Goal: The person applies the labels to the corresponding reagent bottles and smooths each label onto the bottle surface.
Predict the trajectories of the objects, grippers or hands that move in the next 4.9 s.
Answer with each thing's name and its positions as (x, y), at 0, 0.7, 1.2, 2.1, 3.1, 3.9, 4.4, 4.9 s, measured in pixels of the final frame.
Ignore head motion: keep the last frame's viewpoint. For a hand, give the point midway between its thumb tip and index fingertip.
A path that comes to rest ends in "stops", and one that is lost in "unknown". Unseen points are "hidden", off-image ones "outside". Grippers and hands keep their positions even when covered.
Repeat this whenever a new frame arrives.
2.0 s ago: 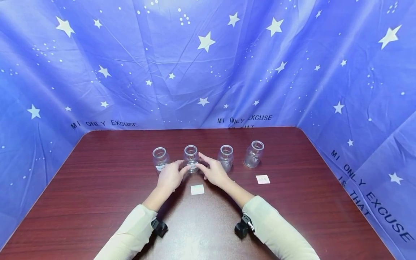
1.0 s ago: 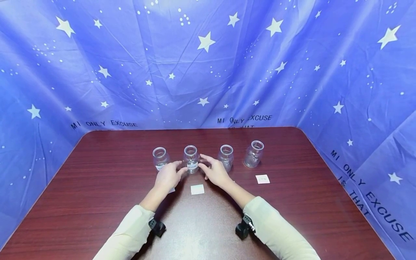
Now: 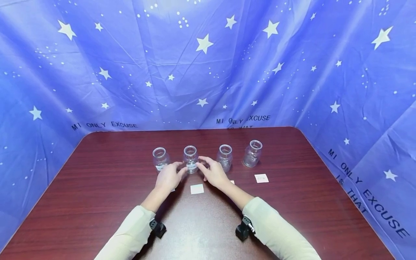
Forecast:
white sticker label: (232, 182) (232, 182) (232, 182) (227, 184) (228, 179) (226, 175) stops
left hand: (188, 166) (205, 177) (222, 184) (226, 187) (226, 183) stops
right hand: (200, 162) (215, 172) (235, 182) (235, 187) (235, 183) (234, 179) (230, 181) (228, 182)

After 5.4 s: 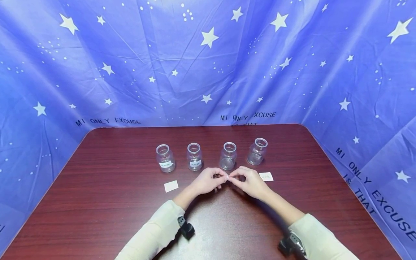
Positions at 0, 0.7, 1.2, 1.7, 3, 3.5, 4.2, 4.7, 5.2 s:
white sticker label: (228, 177) (229, 177) (230, 173) (230, 170) (239, 168) (240, 167) (237, 169) (235, 170) (232, 170)
left hand: (230, 181) (228, 181) (228, 181) (227, 181) (229, 183) (229, 186) (227, 188) (227, 181) (229, 172)
right hand: (232, 180) (234, 178) (236, 174) (239, 172) (249, 167) (251, 167) (248, 169) (245, 169) (241, 170)

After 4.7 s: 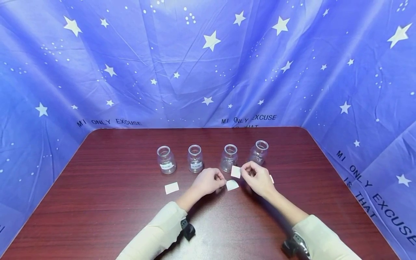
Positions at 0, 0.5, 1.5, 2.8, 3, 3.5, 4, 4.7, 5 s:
left hand: (227, 183) (230, 174) (230, 171) (228, 172) (228, 172) (229, 170) stops
right hand: (246, 171) (242, 172) (236, 177) (240, 171) (241, 172) (241, 170) (240, 168) stops

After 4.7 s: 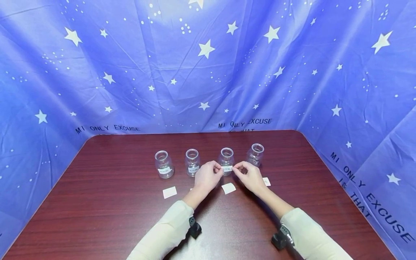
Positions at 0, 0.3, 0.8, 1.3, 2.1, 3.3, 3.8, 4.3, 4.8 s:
left hand: (224, 171) (224, 171) (222, 167) (224, 163) (223, 163) (223, 166) (223, 172) (239, 179) (255, 184)
right hand: (237, 170) (237, 167) (237, 164) (233, 163) (237, 161) (234, 164) (239, 163) (251, 172) (265, 178)

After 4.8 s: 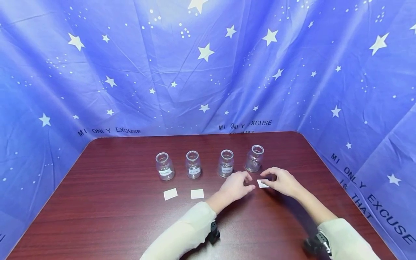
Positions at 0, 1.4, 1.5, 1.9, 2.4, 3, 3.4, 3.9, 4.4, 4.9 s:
white sticker label with red print: (263, 183) (263, 183) (263, 183) (264, 182) (264, 180) (263, 176) (260, 175) (256, 174) stops

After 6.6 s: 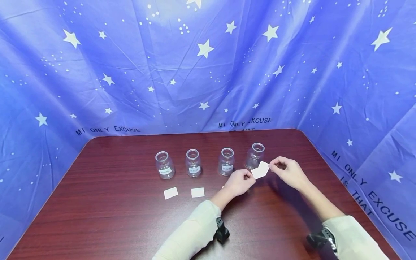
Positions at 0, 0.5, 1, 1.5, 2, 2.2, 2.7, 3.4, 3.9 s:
white sticker label with red print: (264, 167) (267, 165) (267, 165) (267, 166) (266, 166) (265, 167) (260, 169) (256, 169) (253, 169)
white label backing paper: (257, 174) (257, 177) (260, 185) stops
left hand: (256, 181) (257, 184) (258, 190) (256, 192) (255, 188) (255, 185) (255, 175) (255, 168) (255, 167)
right hand: (274, 167) (278, 164) (278, 165) (277, 165) (277, 166) (275, 167) (271, 169) (265, 171) (261, 174)

